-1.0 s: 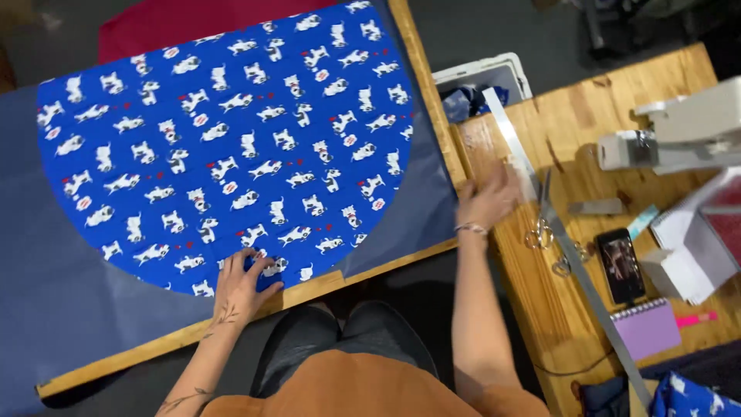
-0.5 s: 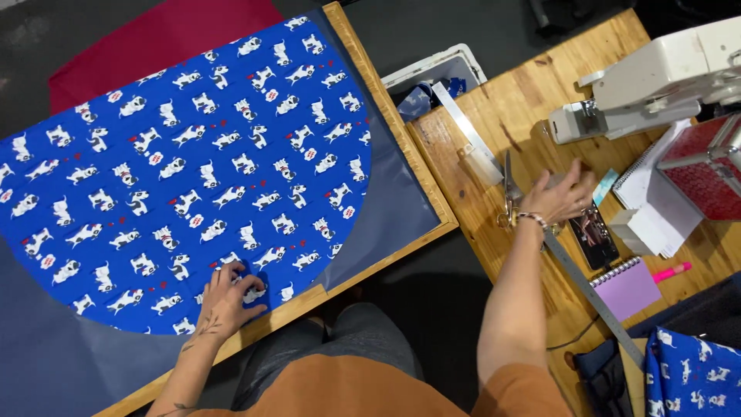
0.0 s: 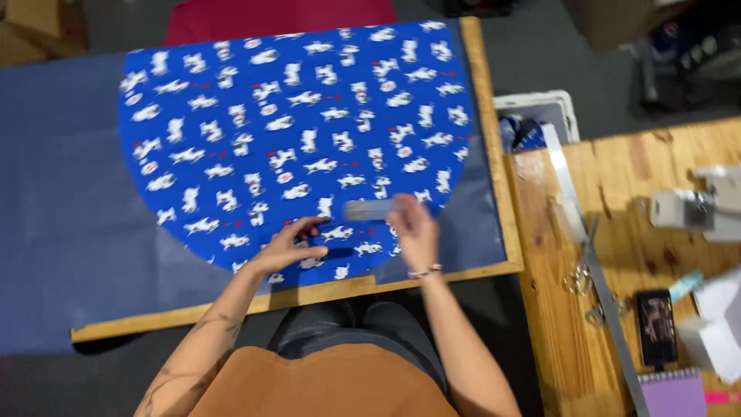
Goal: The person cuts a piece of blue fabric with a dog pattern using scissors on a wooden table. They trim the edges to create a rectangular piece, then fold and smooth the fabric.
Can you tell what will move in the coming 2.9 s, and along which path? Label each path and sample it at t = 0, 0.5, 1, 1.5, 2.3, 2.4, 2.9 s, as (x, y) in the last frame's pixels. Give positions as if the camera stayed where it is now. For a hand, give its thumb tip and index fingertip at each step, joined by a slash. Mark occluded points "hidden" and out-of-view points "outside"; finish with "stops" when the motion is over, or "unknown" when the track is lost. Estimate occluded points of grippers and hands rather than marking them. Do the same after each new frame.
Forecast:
small clear plastic case: (373, 210) (302, 217) (301, 217) (271, 208) (276, 206) (270, 204) (285, 118)
left hand: (328, 255)/(324, 224) (311, 220)/(311, 208) (308, 219)/(309, 216) (276, 201)/(294, 214) (276, 201)/(294, 211) (274, 200)/(295, 209) (311, 249)/(317, 242)
right hand: (393, 213)/(400, 199) (332, 214)/(326, 206) (333, 215)/(333, 204) (309, 202)/(307, 198) (288, 223)/(281, 189) (282, 216)/(275, 190) (333, 140)/(326, 127)

